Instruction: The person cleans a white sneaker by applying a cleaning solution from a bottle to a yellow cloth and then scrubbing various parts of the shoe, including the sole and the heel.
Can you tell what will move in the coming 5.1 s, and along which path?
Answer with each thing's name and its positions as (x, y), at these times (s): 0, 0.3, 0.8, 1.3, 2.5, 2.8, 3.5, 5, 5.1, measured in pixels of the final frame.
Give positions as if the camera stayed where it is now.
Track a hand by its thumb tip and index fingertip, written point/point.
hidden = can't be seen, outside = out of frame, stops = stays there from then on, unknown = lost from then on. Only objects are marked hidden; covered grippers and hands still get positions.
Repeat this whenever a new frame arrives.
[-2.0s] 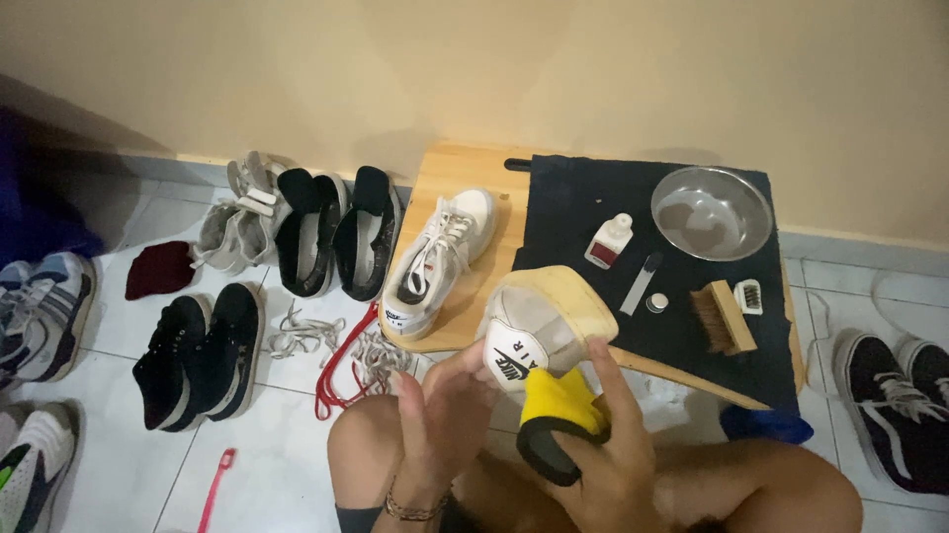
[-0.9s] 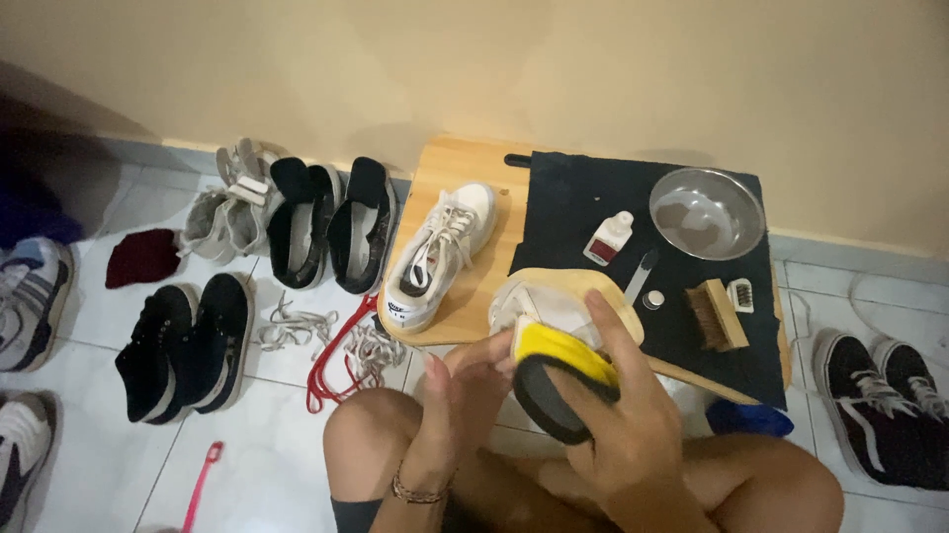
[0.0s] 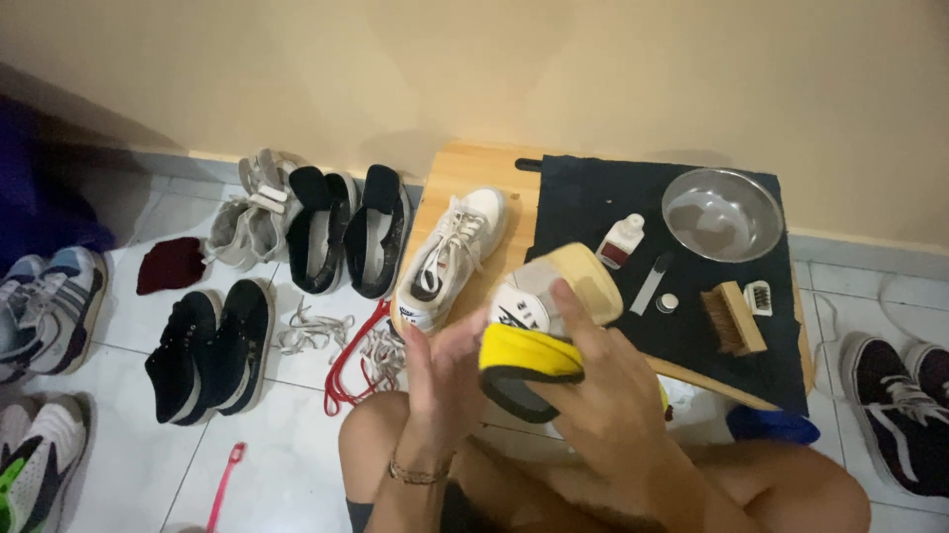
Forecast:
white and grey Nike sneaker: (555, 299) (547, 292) (556, 291) (570, 296) (572, 280) (562, 281) (555, 276) (548, 256) (549, 253)
yellow and grey cloth: (529, 367) (556, 372) (562, 371) (561, 376) (564, 368) (568, 373) (571, 364) (570, 354) (575, 353)
left hand: (407, 332)/(525, 306) (402, 322)/(518, 293) (412, 320)/(528, 292) (426, 331)/(543, 300) (455, 331)/(547, 277) (445, 327)/(538, 270) (435, 316)/(524, 271) (526, 316)/(533, 253) (525, 312)/(533, 264)
right hand: (531, 383)/(558, 286) (587, 400)/(559, 381) (565, 389)/(561, 363) (570, 387)/(549, 367) (570, 373)/(549, 350) (562, 380)/(563, 384) (562, 377)/(570, 374) (566, 351)/(561, 341) (572, 348)/(566, 348)

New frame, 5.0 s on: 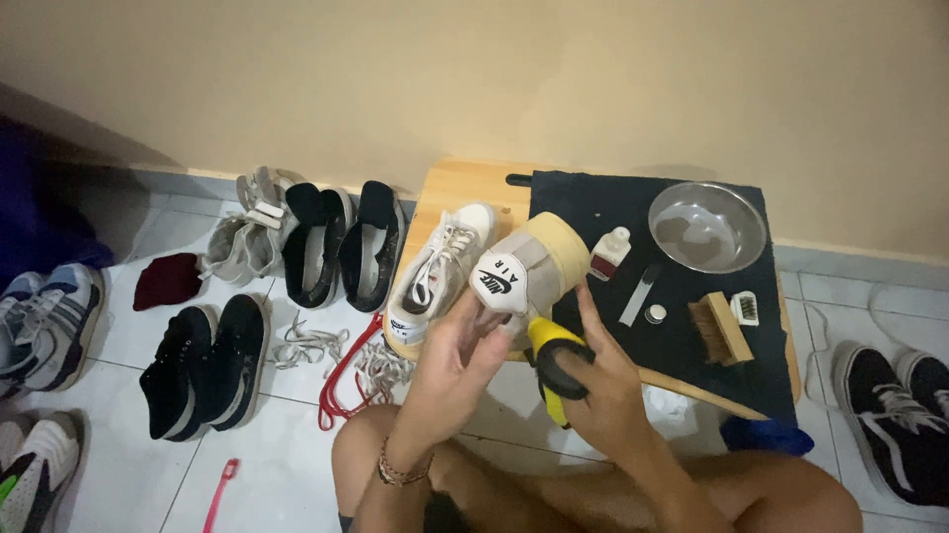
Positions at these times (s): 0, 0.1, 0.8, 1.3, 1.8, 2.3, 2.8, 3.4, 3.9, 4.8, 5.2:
white and grey Nike sneaker: (531, 269) (532, 266) (516, 281) (481, 268) (481, 267) (479, 267) (481, 267) (484, 268) stops
yellow and grey cloth: (558, 366) (563, 364) (622, 359) (611, 338) (610, 339) (649, 341) (655, 373) (651, 372) (641, 359) (640, 351) (637, 345)
left hand: (509, 328)/(518, 267) (510, 323)/(518, 277) (502, 337)/(501, 331) (492, 333)/(484, 310) (495, 336)/(486, 306) (488, 340)/(480, 309) (484, 336)/(480, 312) (488, 337)/(483, 314) (488, 343)/(481, 320) (494, 347)/(485, 321) (495, 348)/(487, 323)
right hand: (554, 362)/(549, 353) (560, 359)/(554, 360) (657, 286)/(655, 272) (604, 269)/(627, 229) (608, 268)/(626, 229) (692, 248)/(674, 263) (696, 276)/(645, 293) (672, 286)/(644, 305) (682, 298)/(638, 291) (690, 268)/(662, 284) (621, 253)/(631, 230)

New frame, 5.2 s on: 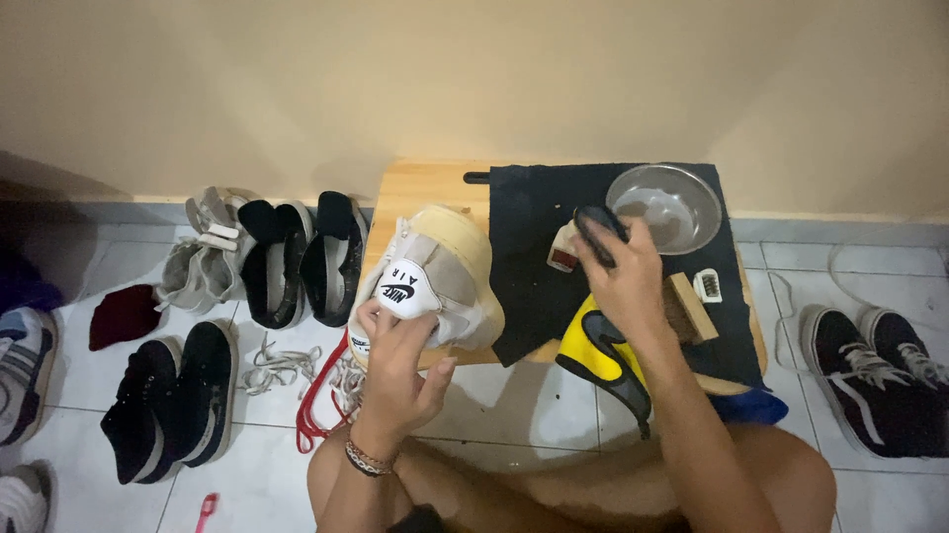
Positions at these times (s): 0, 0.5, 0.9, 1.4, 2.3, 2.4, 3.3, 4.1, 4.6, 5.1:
white and grey Nike sneaker: (440, 277) (439, 277) (436, 275) (434, 277) (436, 273) (441, 271) (490, 288) (495, 263) stops
yellow and grey cloth: (602, 338) (592, 326) (590, 359) (586, 354) (573, 388) (578, 386) (582, 365) (606, 422) (601, 432) (603, 443)
white cleaner bottle with red label: (564, 247) (559, 251) (614, 265) (566, 309) (559, 344) (580, 328) (556, 333) (518, 371) (513, 368) (518, 374)
left hand: (449, 362)/(444, 334) (449, 358)/(442, 324) (442, 357)/(438, 330) (444, 360)/(441, 333) (445, 347)/(443, 315) (462, 332)/(456, 289) (550, 226)/(534, 221) (511, 379)/(510, 351) (511, 379)/(496, 344) (517, 383)/(507, 352)
right hand: (578, 246)/(586, 221) (570, 273)/(585, 226) (631, 248)/(613, 238) (562, 321)/(590, 291) (578, 351)/(576, 332) (603, 320)/(583, 308) (564, 342)/(570, 323) (632, 333)/(597, 356) (644, 347)/(584, 377) (651, 361)/(580, 380)

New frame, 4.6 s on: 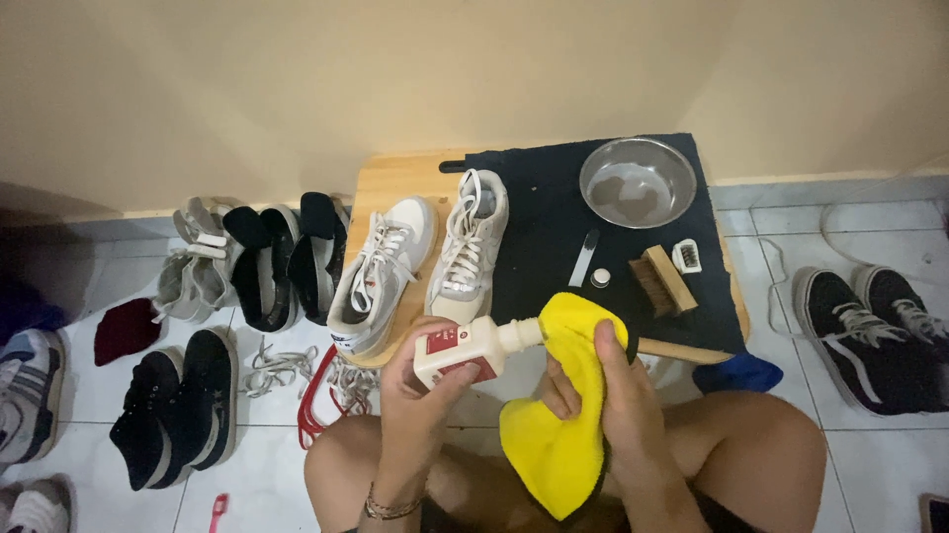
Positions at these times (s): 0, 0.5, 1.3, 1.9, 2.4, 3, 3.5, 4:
yellow and grey cloth: (568, 407) (570, 417) (551, 425) (552, 431) (554, 431) (550, 435) (586, 448) (591, 428)
white cleaner bottle with red label: (470, 351) (472, 356) (486, 339) (482, 340) (484, 341) (479, 349) (467, 344) (478, 360)
left hand: (474, 362)/(460, 329) (478, 365)/(469, 336) (491, 353)/(477, 326) (483, 353)/(473, 331) (485, 353)/(471, 336) (482, 363)/(471, 338) (471, 355)/(459, 340) (475, 367)/(473, 346)
right hand: (605, 321)/(551, 355) (612, 334)/(547, 358) (603, 341)/(544, 364) (601, 354)/(548, 388) (603, 353)/(547, 378) (596, 352)/(540, 381) (589, 346)/(583, 404) (630, 347)/(587, 404)

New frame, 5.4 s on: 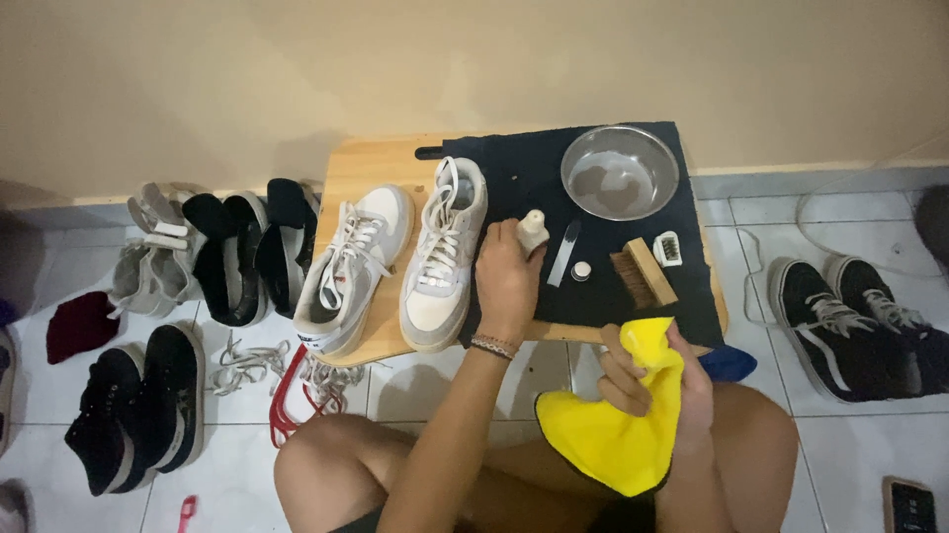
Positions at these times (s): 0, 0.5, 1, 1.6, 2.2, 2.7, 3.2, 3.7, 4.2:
white and grey Nike sneaker: (443, 253) (443, 253) (446, 259) (442, 260) (433, 276) (428, 406) (417, 434) (419, 439) (431, 430)
yellow and grey cloth: (623, 412) (605, 409) (599, 417) (593, 434) (580, 420) (486, 418) (492, 452) (553, 469) (555, 462)
left hand: (540, 250)/(524, 227) (473, 234)/(465, 212) (476, 216)/(471, 198) (468, 207)/(468, 206) (449, 210)/(419, 237) (426, 323)/(393, 359) (437, 360)/(390, 390) (436, 356)/(392, 391) (440, 346)/(413, 388)
right hand: (675, 327)/(632, 365) (651, 332)/(594, 354) (593, 366)/(574, 371) (623, 372)/(597, 404) (597, 353)/(569, 386) (492, 423)/(462, 388) (499, 467)/(461, 426) (558, 380)/(529, 423) (559, 388)/(524, 400)

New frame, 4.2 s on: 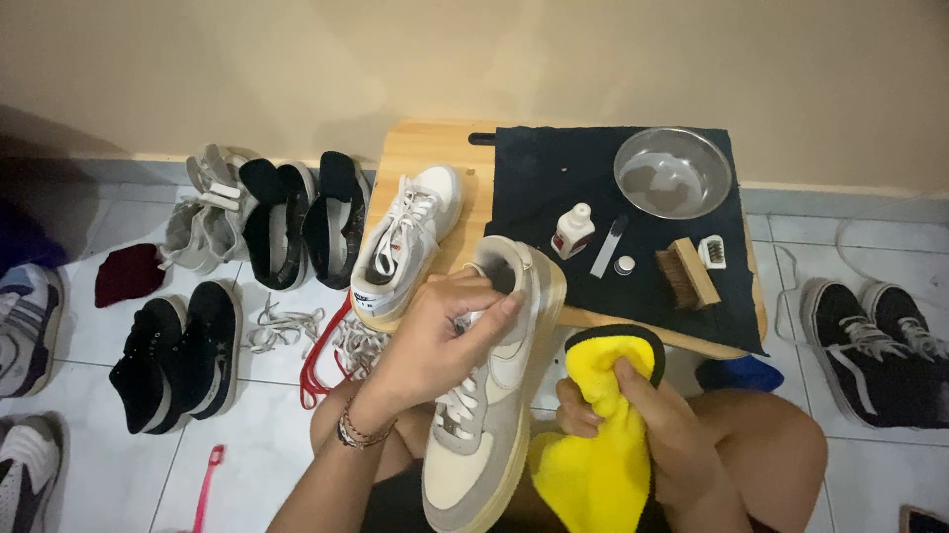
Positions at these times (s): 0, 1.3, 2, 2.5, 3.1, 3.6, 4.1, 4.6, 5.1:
white and grey Nike sneaker: (497, 382) (520, 377) (535, 378) (522, 405) (512, 400) (511, 402) (513, 392) (518, 393) (508, 390)
yellow and grey cloth: (605, 429) (556, 415) (558, 422) (591, 404) (562, 431) (570, 397) (573, 367) (578, 334) (575, 318)
left hand: (519, 302)/(487, 340) (526, 317)/(486, 357) (522, 329)/(475, 363) (524, 344)/(477, 371) (517, 349)/(470, 372) (513, 350)/(469, 373) (522, 321)/(472, 350) (528, 332)/(480, 363) (530, 326)/(482, 356)
right hand: (616, 360)/(577, 371) (550, 430)/(546, 407) (553, 443)/(540, 420) (555, 450)/(575, 408) (565, 454)/(567, 404) (546, 456)/(558, 398) (545, 427)/(560, 352) (568, 341)/(561, 313) (566, 320)/(557, 281)

